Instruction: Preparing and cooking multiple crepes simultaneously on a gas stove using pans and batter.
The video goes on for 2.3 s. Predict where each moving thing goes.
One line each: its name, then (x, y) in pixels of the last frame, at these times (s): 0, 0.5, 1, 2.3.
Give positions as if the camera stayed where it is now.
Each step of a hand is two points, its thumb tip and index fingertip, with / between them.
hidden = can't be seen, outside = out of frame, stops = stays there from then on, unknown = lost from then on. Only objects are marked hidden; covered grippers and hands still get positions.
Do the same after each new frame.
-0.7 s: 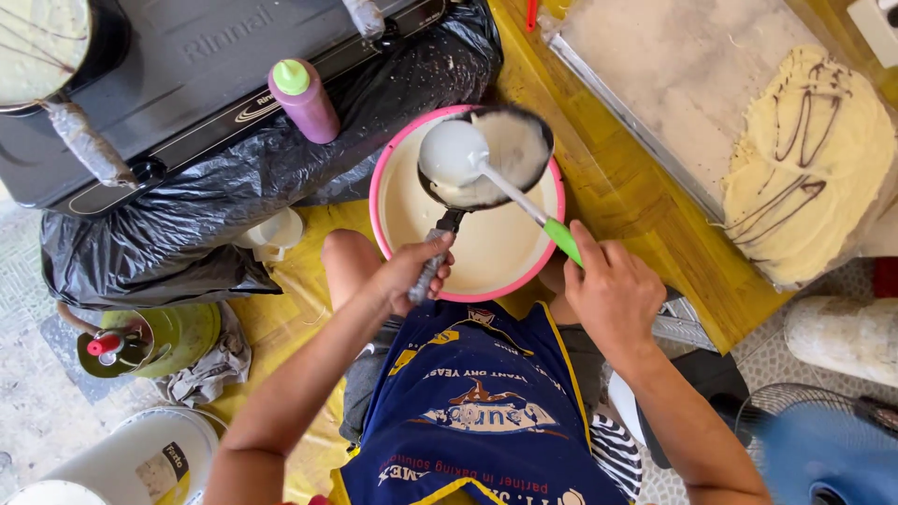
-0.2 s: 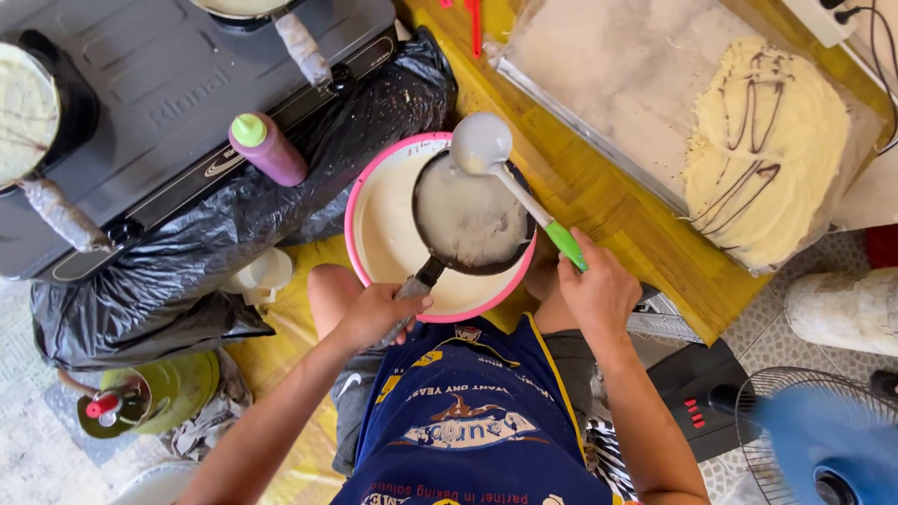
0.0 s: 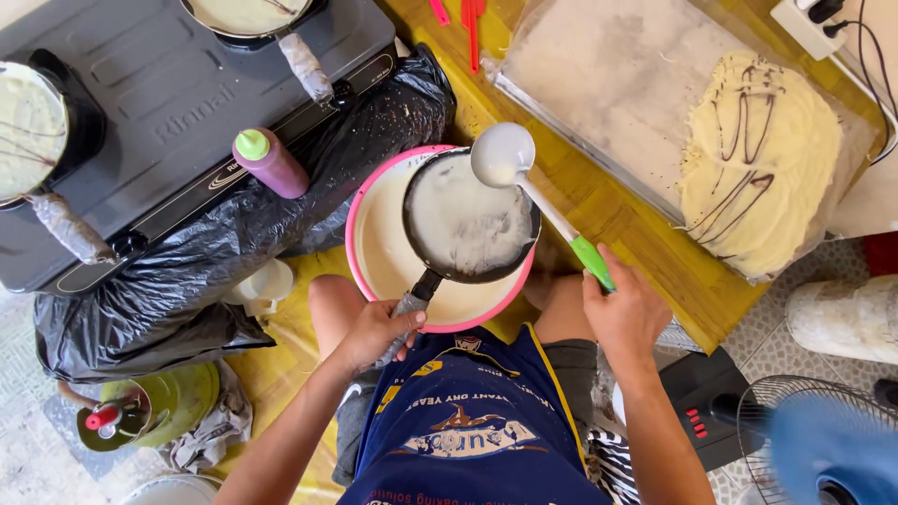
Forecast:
small black frying pan with wrapped handle: (470, 217) (444, 215) (438, 225) outside
ladle with green handle: (542, 205) (521, 264) (503, 289) (498, 265)
black frying pan with chocolate-drizzled crepe: (250, 13) (250, 13) (250, 13) outside
left hand: (428, 314)/(419, 327) (377, 303)/(349, 302) (383, 296)/(362, 301) (293, 44)/(306, 65)
right hand: (590, 273)/(601, 247) (554, 298)/(550, 282) (528, 308)/(521, 299) (609, 133)/(577, 125)

